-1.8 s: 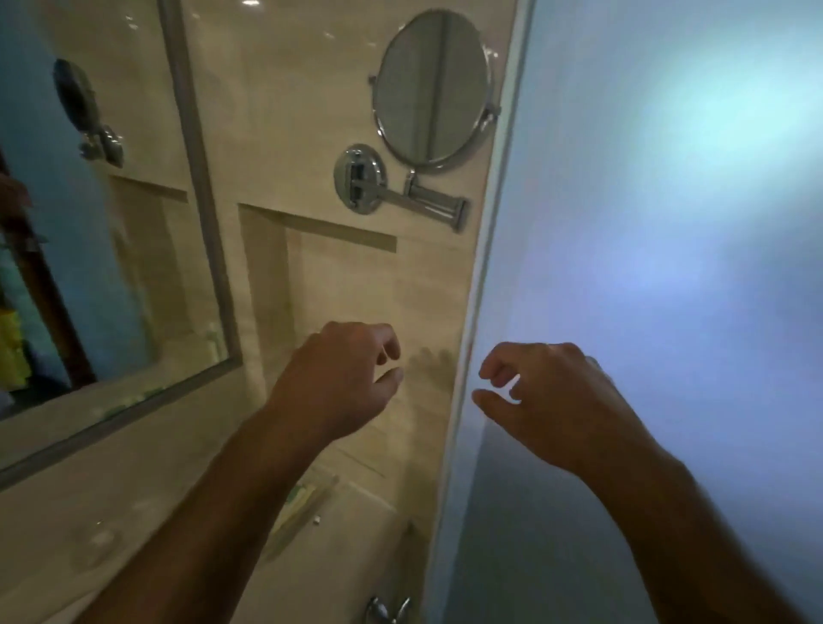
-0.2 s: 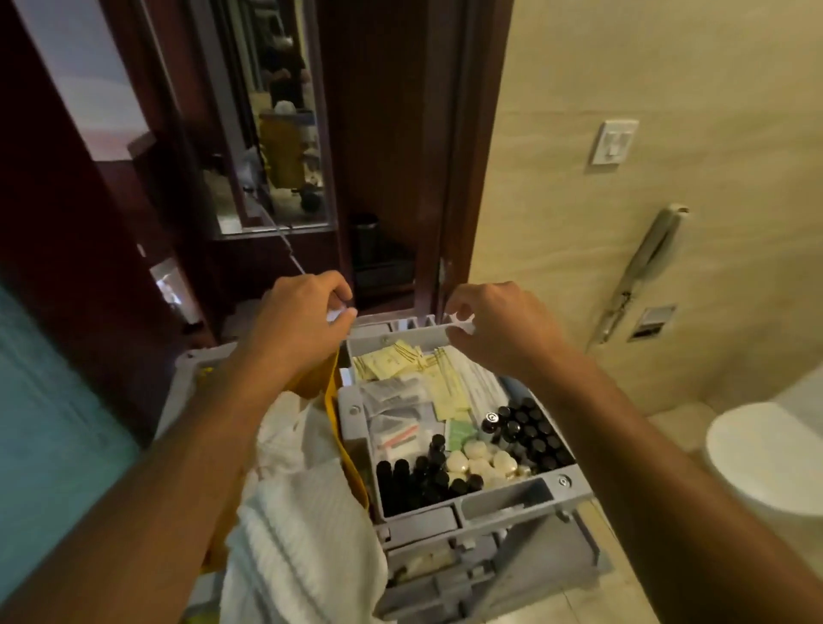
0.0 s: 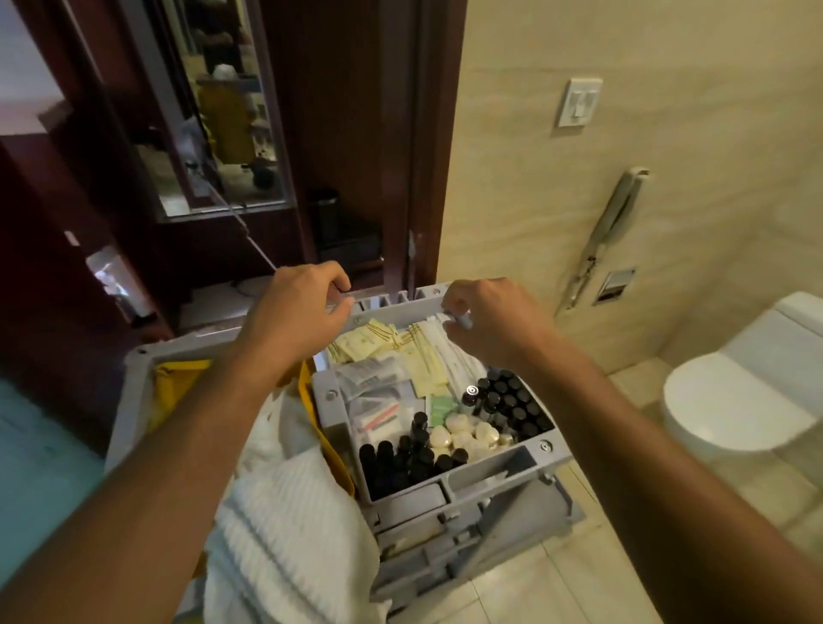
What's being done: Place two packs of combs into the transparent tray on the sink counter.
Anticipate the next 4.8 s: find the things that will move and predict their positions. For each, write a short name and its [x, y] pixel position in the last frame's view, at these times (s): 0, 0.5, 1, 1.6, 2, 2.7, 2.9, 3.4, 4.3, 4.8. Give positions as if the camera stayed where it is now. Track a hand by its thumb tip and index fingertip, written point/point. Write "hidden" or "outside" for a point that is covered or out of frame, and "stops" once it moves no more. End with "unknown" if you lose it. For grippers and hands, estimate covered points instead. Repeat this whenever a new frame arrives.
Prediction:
clear vanity kit packet with red nail file: [378, 418] [378, 418] [378, 418] [390, 416] [380, 385] [338, 365] [338, 363] [332, 323] hidden hidden
clear vanity kit packet with red nail file: hidden hidden hidden hidden [386, 422] [377, 422] [375, 414] [389, 318] hidden hidden
left hand: [350, 297]/[348, 288] [359, 349]/[358, 347] [394, 369]/[391, 364] [390, 415]/[378, 403] [375, 388]/[365, 392] [337, 365]/[324, 362] [338, 363]/[325, 359] [327, 325]/[320, 318] unknown
right hand: [446, 322]/[443, 304] [444, 349]/[442, 339] [442, 364]/[438, 360] [405, 384]/[402, 380] [406, 395]/[401, 392] [383, 431]/[382, 417] [384, 421]/[380, 412] [395, 322]/[393, 323] outside unknown

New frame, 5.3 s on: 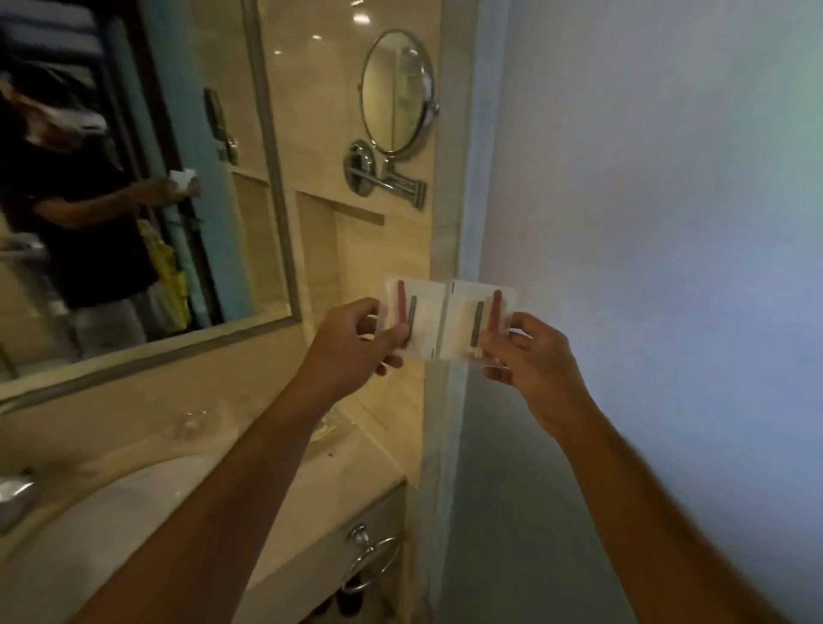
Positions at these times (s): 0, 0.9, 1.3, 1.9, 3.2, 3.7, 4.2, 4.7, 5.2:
clear vanity kit packet with red nail file: [414, 318] [228, 310] [229, 325] [254, 388] [276, 432] [276, 433] [276, 433] [276, 433] hidden
clear vanity kit packet with red nail file: [478, 323] [273, 308] [267, 322] [293, 376] [305, 422] [302, 416] [302, 416] [302, 416] hidden
left hand: [403, 327]/[399, 320] [219, 325]/[218, 316] [222, 337]/[222, 335] [254, 402]/[252, 404] [272, 443]/[268, 449] [263, 421]/[257, 420] [253, 332]/[248, 329] [294, 288]/[292, 285] [523, 368]/[516, 358]
right hand: [484, 335]/[487, 325] [280, 318]/[278, 308] [274, 332]/[273, 327] [300, 377]/[301, 377] [313, 417]/[317, 418] [307, 406]/[312, 402] [277, 337]/[280, 330] [301, 292]/[312, 285] [549, 361]/[580, 356]

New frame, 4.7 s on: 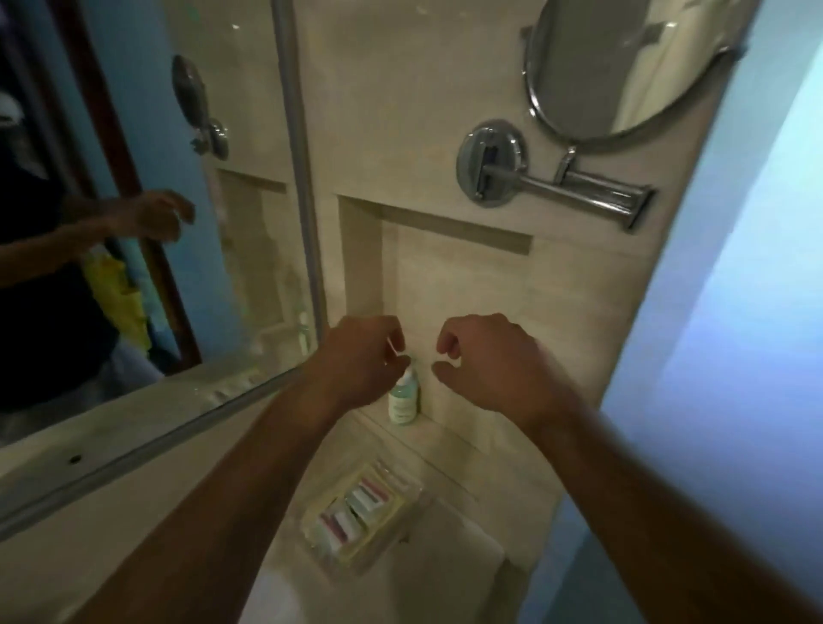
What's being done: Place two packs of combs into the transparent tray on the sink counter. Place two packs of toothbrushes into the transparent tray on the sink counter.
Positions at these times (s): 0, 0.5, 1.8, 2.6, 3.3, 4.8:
left hand: [408, 357]/[401, 351] outside unknown
right hand: [429, 366]/[437, 350] outside unknown

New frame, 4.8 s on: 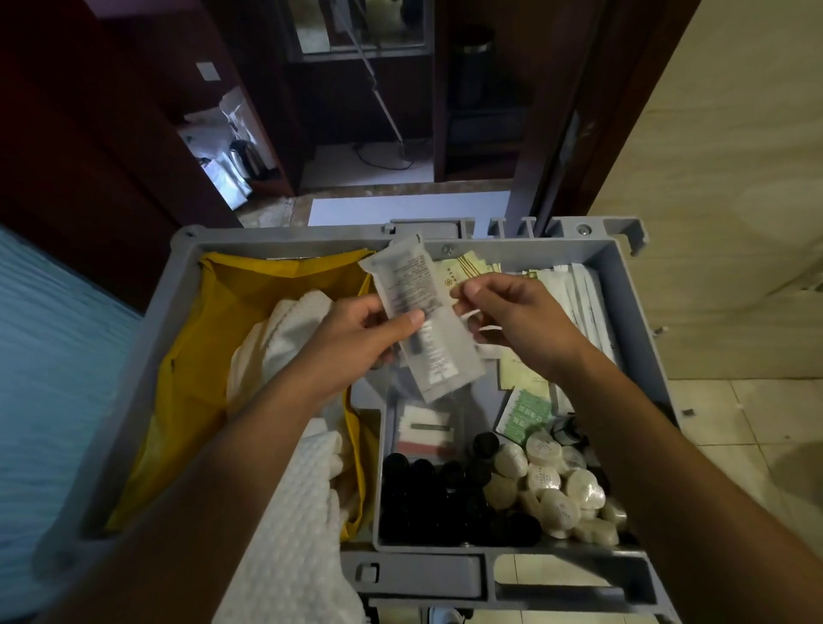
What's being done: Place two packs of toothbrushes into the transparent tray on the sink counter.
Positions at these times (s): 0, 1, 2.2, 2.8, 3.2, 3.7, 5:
frosted packet with razor and small tube: [422, 315] [324, 309] hidden hidden hidden hidden hidden
left hand: [418, 313]/[423, 312] [324, 314]/[326, 293] unknown
right hand: [466, 291]/[455, 302] [394, 274]/[390, 296] unknown

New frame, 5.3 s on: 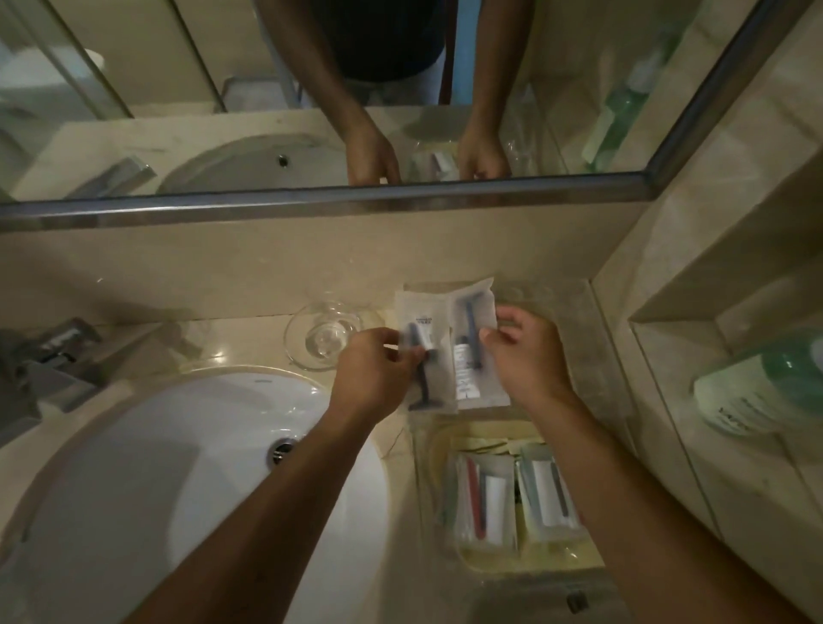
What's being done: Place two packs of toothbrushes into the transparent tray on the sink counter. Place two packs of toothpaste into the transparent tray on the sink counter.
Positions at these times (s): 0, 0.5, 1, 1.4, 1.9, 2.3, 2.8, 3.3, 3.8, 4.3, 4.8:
left hand: [420, 343]/[408, 341] [425, 337]/[396, 316] [427, 340]/[402, 320] [447, 324]/[425, 293] unknown
right hand: [485, 328]/[484, 311] [491, 345]/[492, 323] [503, 350]/[502, 322] [525, 317]/[529, 309] unknown

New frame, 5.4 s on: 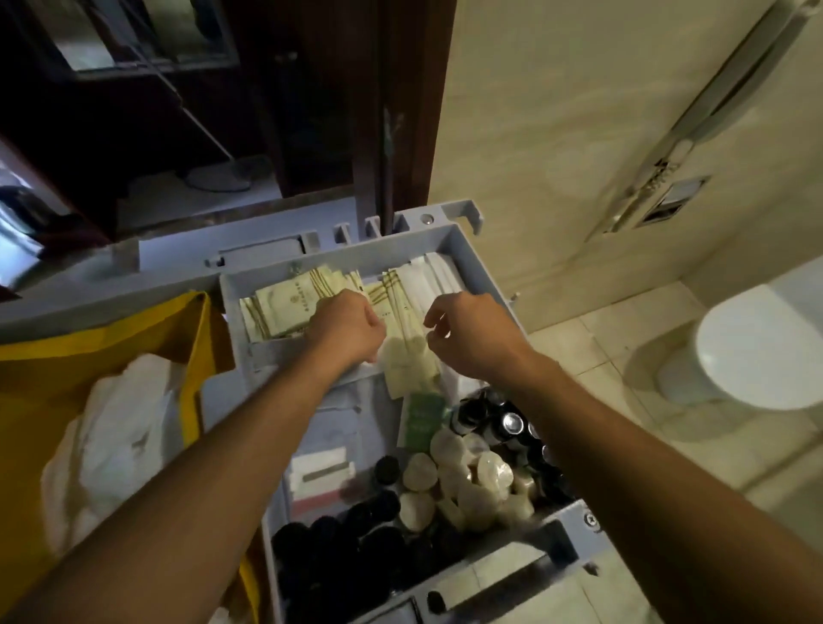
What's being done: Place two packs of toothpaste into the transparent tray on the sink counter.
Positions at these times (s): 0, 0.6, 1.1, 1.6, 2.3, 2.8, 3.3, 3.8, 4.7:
long pale yellow comb packet with gold stripes: [401, 341] [399, 338] [373, 322] [338, 323] [328, 324] [287, 240] outside hidden hidden
long pale yellow comb packet with gold stripes: hidden hidden [398, 337] [398, 337] [407, 334] [383, 254] [116, 100] hidden hidden
left hand: [381, 322]/[377, 335] [412, 318]/[377, 327] [380, 305]/[368, 315] [339, 306]/[338, 319] [334, 304]/[331, 318] [297, 229]/[290, 237] outside unknown
right hand: [429, 336]/[423, 326] [421, 327]/[422, 310] [416, 321]/[411, 324] [389, 313]/[391, 320] [374, 331]/[405, 322] [341, 235]/[340, 231] outside unknown

